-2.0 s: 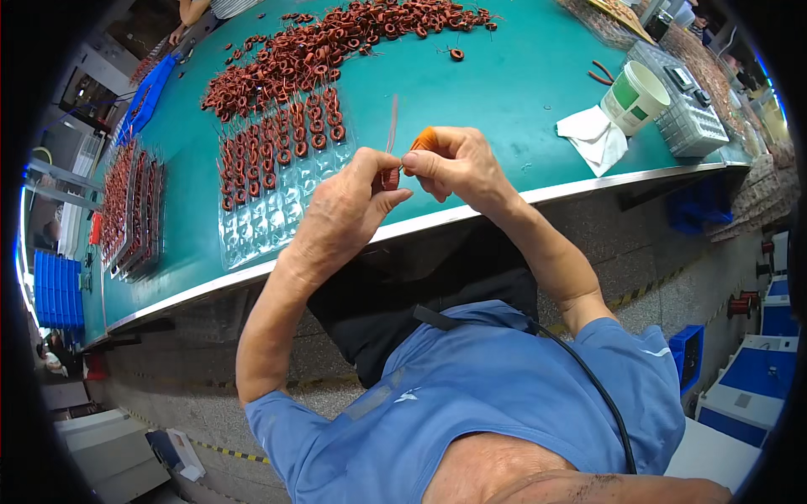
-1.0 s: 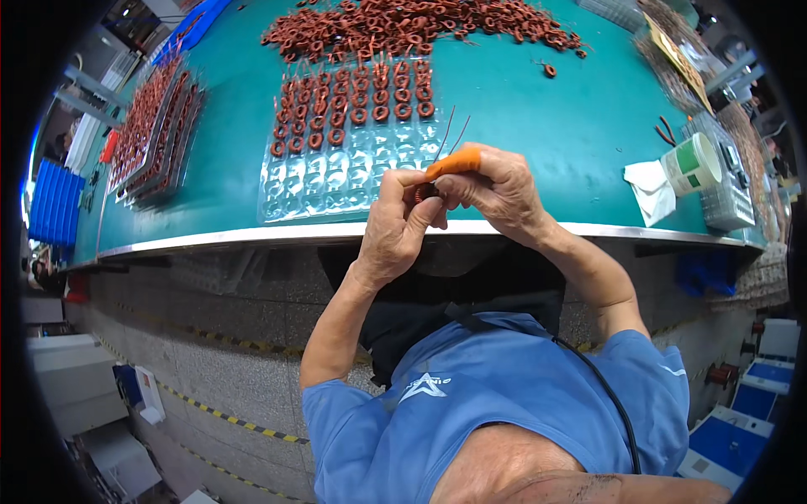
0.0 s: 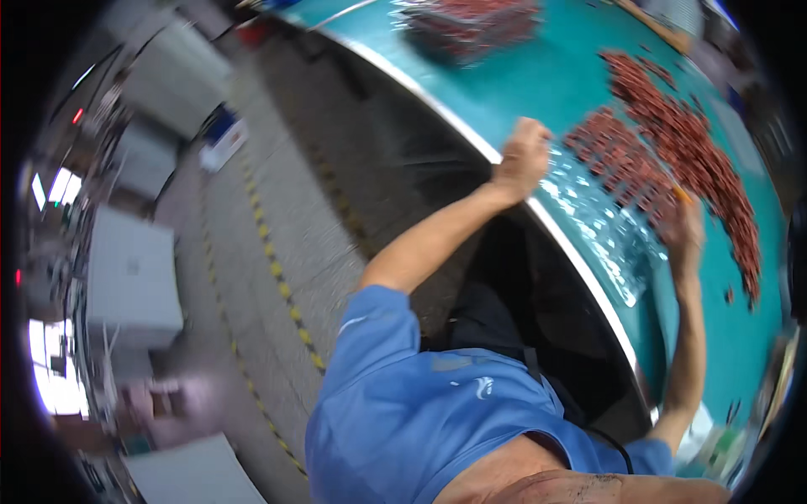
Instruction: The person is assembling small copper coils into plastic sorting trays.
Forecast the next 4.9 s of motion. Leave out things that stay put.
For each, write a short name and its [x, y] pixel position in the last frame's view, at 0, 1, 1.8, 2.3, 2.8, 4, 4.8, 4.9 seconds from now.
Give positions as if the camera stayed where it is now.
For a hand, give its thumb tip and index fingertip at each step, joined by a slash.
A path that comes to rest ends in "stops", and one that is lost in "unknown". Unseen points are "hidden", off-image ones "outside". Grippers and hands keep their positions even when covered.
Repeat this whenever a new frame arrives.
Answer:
copper wire ring coil: [729, 296] hidden hidden hidden hidden hidden [605, 234] [606, 233]
left hand: [542, 143]/[544, 136] [563, 149]/[575, 134] [651, 217]/[649, 208] [658, 249]/[661, 255] [656, 220]/[658, 231] [646, 242]/[655, 221] [647, 271]/[654, 254] [649, 270]/[654, 253]
right hand: [667, 207]/[672, 189] [739, 220]/[734, 207] [675, 209]/[682, 182] [678, 235]/[675, 227] [686, 224]/[674, 214] [695, 239]/[687, 219] [676, 277]/[658, 268] [686, 273]/[664, 268]

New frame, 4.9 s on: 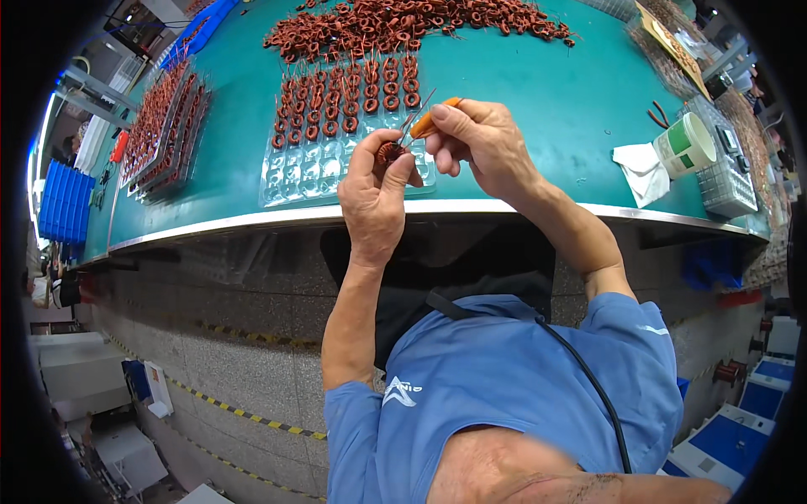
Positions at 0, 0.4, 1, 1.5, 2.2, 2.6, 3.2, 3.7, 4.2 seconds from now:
copper wire ring coil: [390, 155] [395, 143] [405, 123] [418, 148] [434, 180] [449, 191] [446, 205] [435, 201] [453, 191]
left hand: [409, 153]/[400, 134] [405, 158]/[413, 158] [391, 172]/[384, 169] [416, 176]/[413, 159] [451, 177]/[447, 160] [465, 205]/[457, 178] [467, 222]/[455, 192] [456, 213]/[446, 186] [463, 193]/[462, 172]
right hand: [439, 110]/[421, 132] [445, 113]/[430, 95] [421, 102]/[424, 119] [439, 122]/[444, 128] [475, 168]/[471, 173] [473, 176]/[472, 185] [468, 187]/[467, 191] [470, 183]/[465, 188] [477, 179]/[476, 182]

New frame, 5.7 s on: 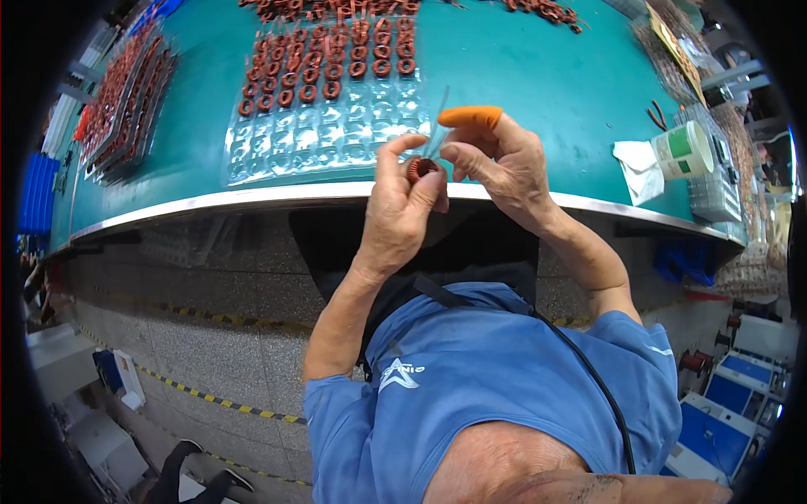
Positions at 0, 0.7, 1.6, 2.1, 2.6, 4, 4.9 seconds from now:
copper wire ring coil: [422, 170] [352, 88] stops
copper wire ring coil: hidden hidden [455, 31] [434, 164] [458, 180] [418, 174] [409, 179]
left hand: [436, 173]/[422, 140] [384, 221]/[373, 189] [395, 188]/[397, 164] [436, 161]/[441, 144] [478, 193]/[474, 155] [428, 172]/[430, 158] [426, 187]/[421, 159]
right hand: [450, 146]/[447, 123] [371, 55]/[370, 36] [474, 36]/[474, 20] [471, 136]/[457, 118] [476, 141]/[458, 150] [467, 137]/[458, 140] [463, 147]/[449, 152]

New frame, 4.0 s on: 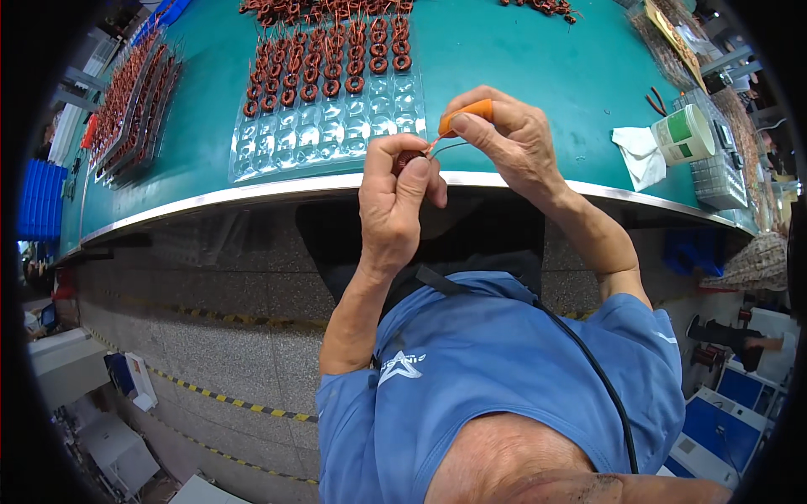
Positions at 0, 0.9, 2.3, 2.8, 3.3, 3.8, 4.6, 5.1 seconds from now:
copper wire ring coil: [411, 161] [404, 167] [383, 165] [419, 177] [421, 164] [406, 162] [378, 83] [377, 83]
left hand: [420, 158]/[422, 145] [419, 173]/[414, 147] [397, 155]/[401, 149] [429, 189]/[422, 165] [419, 164]/[426, 150] [412, 162]/[414, 151] [363, 150]/[351, 132] [356, 152]/[348, 140]
right hand: [456, 123]/[449, 128] [453, 134]/[442, 141] [450, 134]/[443, 133] [439, 158]/[437, 175] [448, 148]/[449, 159] [433, 148]/[433, 136] [382, 65]/[381, 42] outside

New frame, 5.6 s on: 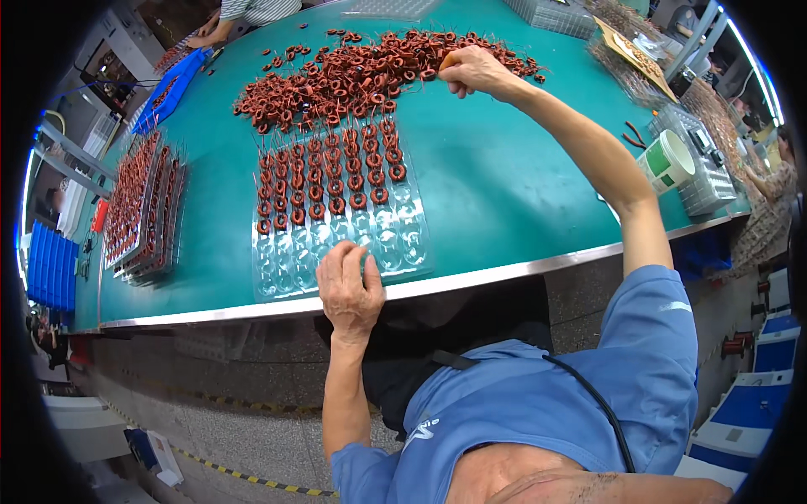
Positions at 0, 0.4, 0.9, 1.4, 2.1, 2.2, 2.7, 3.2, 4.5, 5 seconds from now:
copper wire ring coil: hidden [419, 210] [432, 244] [450, 238] [424, 253] [416, 259] [412, 258] [424, 264] [417, 264] [437, 277]
left hand: [367, 259]/[361, 249] [438, 219]/[415, 187] [443, 244]/[441, 230] [471, 251]/[462, 216] [441, 256]/[435, 237] [433, 263]/[427, 243] [431, 261]/[417, 237] [440, 269]/[430, 244] [429, 258]/[426, 245] [454, 289]/[440, 264]
right hand: [442, 74]/[441, 77] [465, 195]/[458, 201] [475, 239]/[465, 198] [472, 217]/[456, 207] [474, 203]/[448, 216] [466, 200]/[441, 219] [461, 239]/[442, 233] [472, 218]/[455, 229] [464, 244]/[457, 253] [456, 253]/[454, 264]

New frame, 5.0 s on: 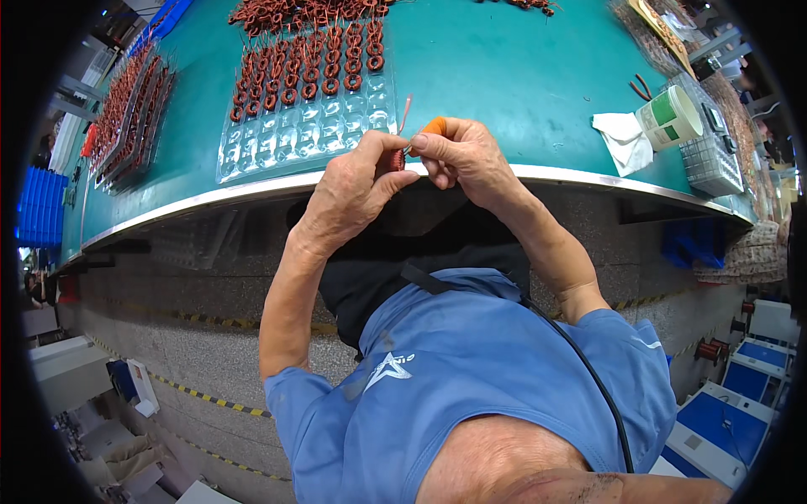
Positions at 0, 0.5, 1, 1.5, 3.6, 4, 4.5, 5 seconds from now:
copper wire ring coil: [396, 160] [395, 155] [394, 160] [380, 96] hidden hidden hidden [401, 68]
left hand: [413, 174]/[401, 147] [404, 161]/[395, 139] [398, 162]/[395, 148] [363, 160]/[351, 136] [400, 296]/[445, 321] [604, 292]/[684, 347] [598, 346]/[645, 369] [418, 253]/[452, 223]
right hand: [418, 134]/[417, 150] [421, 139]/[415, 135] [411, 135]/[408, 118] [384, 71]/[383, 64] [286, 296]/[260, 253] [281, 34]/[282, 23] [332, 16]/[339, 9] outside

